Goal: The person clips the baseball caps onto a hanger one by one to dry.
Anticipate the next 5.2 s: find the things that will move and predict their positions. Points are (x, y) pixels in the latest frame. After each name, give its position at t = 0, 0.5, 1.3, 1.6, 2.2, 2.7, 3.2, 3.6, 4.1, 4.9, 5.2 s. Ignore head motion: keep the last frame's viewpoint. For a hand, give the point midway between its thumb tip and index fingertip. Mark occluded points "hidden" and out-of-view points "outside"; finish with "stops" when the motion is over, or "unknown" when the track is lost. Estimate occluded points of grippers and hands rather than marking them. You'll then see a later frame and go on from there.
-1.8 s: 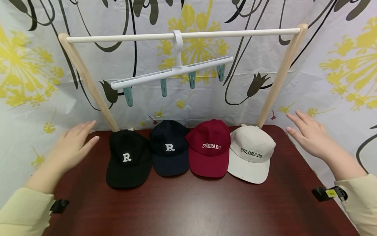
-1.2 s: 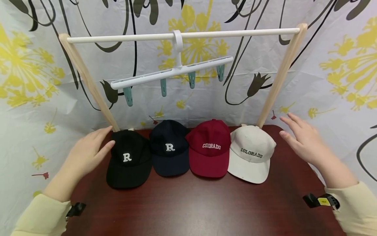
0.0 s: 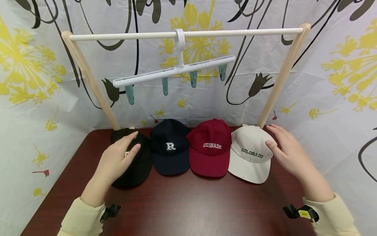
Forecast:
left hand: (142, 140) (149, 139) (163, 139) (168, 138) (175, 140) (182, 143) (185, 144) (188, 146) (190, 148) (193, 152) (193, 154)
right hand: (269, 134) (264, 136) (254, 140) (251, 141) (245, 145) (243, 148) (239, 149) (235, 151) (233, 152) (231, 153) (229, 155)

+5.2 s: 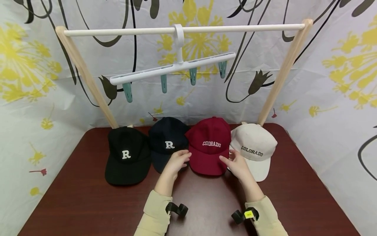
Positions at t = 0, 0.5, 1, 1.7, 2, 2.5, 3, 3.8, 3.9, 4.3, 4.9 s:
red Colorado baseball cap: (209, 146) (210, 146) (210, 147) (211, 145) (212, 145) (212, 143) (211, 142) (210, 140) (210, 140) (209, 140) (205, 135)
right hand: (228, 154) (228, 154) (229, 155) (231, 154) (232, 153) (231, 151) (231, 151) (231, 148) (231, 147) (229, 147) (225, 143)

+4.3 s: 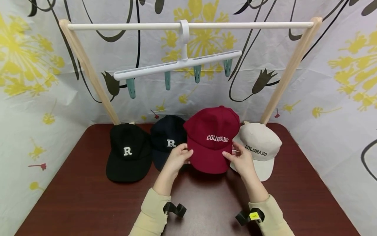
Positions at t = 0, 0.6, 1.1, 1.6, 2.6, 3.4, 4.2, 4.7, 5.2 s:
red Colorado baseball cap: (212, 139) (208, 134) (203, 129) (199, 126) (196, 125) stops
left hand: (196, 151) (192, 144) (187, 141) (184, 138) (182, 137) stops
right hand: (232, 147) (228, 142) (225, 137) (233, 117) (225, 86) (216, 74) (206, 71) stops

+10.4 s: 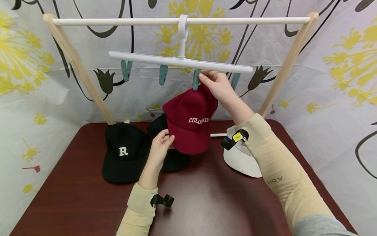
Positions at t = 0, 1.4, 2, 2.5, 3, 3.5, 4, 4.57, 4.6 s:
red Colorado baseball cap: (190, 119) (194, 109) stops
left hand: (178, 134) (173, 133) (167, 135) (160, 137) (153, 140) (150, 142) stops
right hand: (202, 74) (206, 86) (208, 96) (211, 107) (210, 118) (207, 130) (202, 141) (199, 147) (199, 147)

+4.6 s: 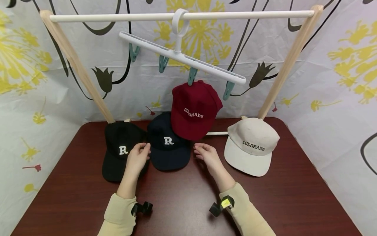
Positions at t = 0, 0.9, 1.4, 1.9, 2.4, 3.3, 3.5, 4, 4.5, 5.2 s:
navy baseball cap with white R: (168, 142) (168, 142) (167, 142) (167, 142) (167, 142) (165, 144) (165, 145) (159, 145) (152, 144) (146, 144)
left hand: (151, 143) (151, 145) (150, 146) (149, 148) (153, 151) (152, 157) (152, 158) (146, 158) (140, 157) (134, 158)
right hand: (199, 146) (195, 148) (195, 148) (195, 149) (195, 149) (194, 151) (194, 151) (189, 152) (184, 152) (179, 153)

